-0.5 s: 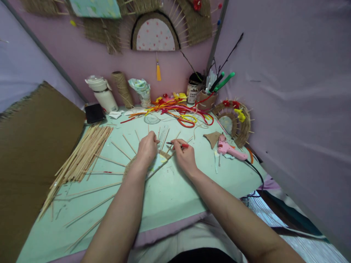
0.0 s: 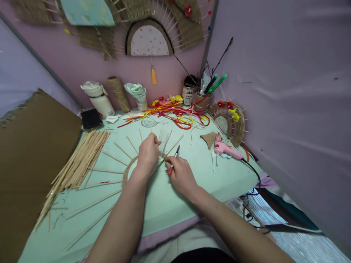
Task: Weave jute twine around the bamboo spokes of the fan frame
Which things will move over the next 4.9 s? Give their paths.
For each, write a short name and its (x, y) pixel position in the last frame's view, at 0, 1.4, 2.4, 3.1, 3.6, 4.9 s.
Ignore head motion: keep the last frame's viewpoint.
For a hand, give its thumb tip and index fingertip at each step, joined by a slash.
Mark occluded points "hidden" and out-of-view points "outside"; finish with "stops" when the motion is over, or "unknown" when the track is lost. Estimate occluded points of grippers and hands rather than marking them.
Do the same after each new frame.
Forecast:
red pen: (174, 160) (170, 154) (170, 154) (181, 146) (178, 146) (178, 146)
right hand: (168, 165)/(165, 163) (164, 160)/(162, 160) (165, 161)/(163, 159) (177, 144)/(171, 141) (175, 142)/(171, 147) (175, 143)/(171, 147)

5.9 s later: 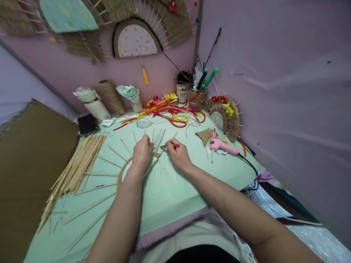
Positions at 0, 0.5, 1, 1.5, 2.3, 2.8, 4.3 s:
red pen: (172, 146) (178, 142) (170, 145) (169, 147) (171, 147) (180, 145) (176, 150)
right hand: (168, 142)/(166, 148) (171, 140)/(168, 139) (163, 146)/(160, 146) (163, 148)/(161, 151) (164, 147)/(162, 150) (176, 141)/(170, 143) (172, 147)/(169, 149)

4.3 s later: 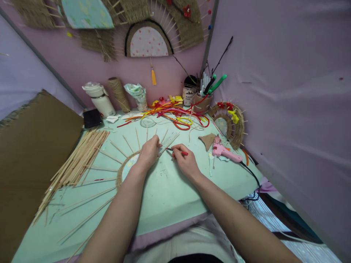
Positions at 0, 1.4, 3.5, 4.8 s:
red pen: (179, 152) (180, 152) (189, 144) (182, 151)
left hand: (157, 145)/(159, 146) (159, 145)/(158, 146) (178, 155)/(180, 155) (169, 156)/(166, 142)
right hand: (175, 149)/(172, 150) (176, 149)/(172, 150) (182, 140)/(184, 135) (176, 155)/(173, 153)

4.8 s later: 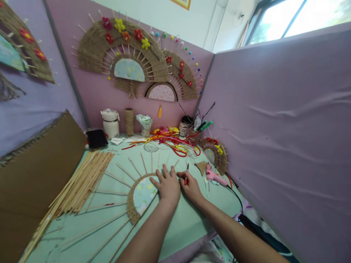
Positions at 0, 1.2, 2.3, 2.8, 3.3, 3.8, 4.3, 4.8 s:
red pen: (186, 175) hidden hidden hidden hidden hidden (196, 117) hidden
loose length of jute twine: hidden hidden (163, 138) (168, 163) (174, 164) stops
left hand: (175, 179)/(172, 166) (184, 191)/(183, 178) (177, 174)/(175, 166) (169, 164)/(173, 168) (169, 163)/(175, 163) (171, 165)/(176, 164) stops
right hand: (182, 179)/(178, 176) (175, 140)/(176, 143) (166, 136)/(169, 140) (161, 151)/(161, 155) (176, 144)/(176, 144) (188, 135)/(188, 136) (199, 115)/(198, 116) (186, 114)/(186, 115)

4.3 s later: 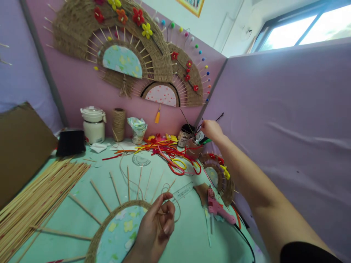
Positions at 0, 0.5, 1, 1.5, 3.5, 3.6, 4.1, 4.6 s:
loose length of jute twine: (169, 194) (168, 193) (165, 190) (164, 192) (194, 252) (185, 231) (149, 185) (146, 193)
left hand: (164, 196)/(170, 197) (165, 196)/(171, 198) (164, 194)/(169, 198) (164, 195)/(170, 199) (128, 185)/(131, 189) (145, 189)/(145, 193) (146, 150)/(144, 153) (125, 121)/(124, 116)
right hand: (203, 127)/(202, 127) (189, 123)/(188, 123) (185, 122)/(185, 120) (181, 126)/(185, 122) (269, 209)/(247, 218) (196, 187)/(192, 191) (152, 190)/(149, 199) (144, 210)/(149, 217)

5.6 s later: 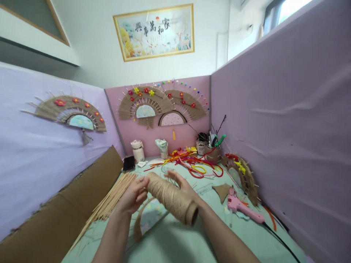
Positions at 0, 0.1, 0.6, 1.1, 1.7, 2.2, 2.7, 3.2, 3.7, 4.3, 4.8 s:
spool of jute twine: (172, 199) (172, 203) (158, 186) (167, 230) (156, 183) (146, 179) (145, 172) (165, 201) (147, 177) (132, 173) (164, 205)
loose length of jute twine: hidden hidden (184, 192) (184, 196) (182, 201) (195, 194) (189, 200) (203, 191) (190, 196) (195, 195) (197, 191)
left hand: (151, 177)/(150, 182) (152, 181)/(152, 185) (138, 179)/(137, 184) (151, 194)/(155, 199) (137, 179)/(137, 185) (129, 179)/(129, 184) (128, 181)/(126, 183) (146, 184)/(146, 188) (129, 179)/(129, 184) (121, 183)/(117, 190) (144, 183)/(144, 188)
right hand: (168, 189)/(167, 173) (167, 189)/(165, 186) (187, 167)/(190, 172) (166, 191)/(156, 192) (184, 172)/(187, 172) (216, 163)/(221, 166) (186, 169)/(189, 163) (170, 185)/(170, 190) (198, 162)/(198, 168) (211, 165)/(213, 165) (167, 186)/(159, 187)

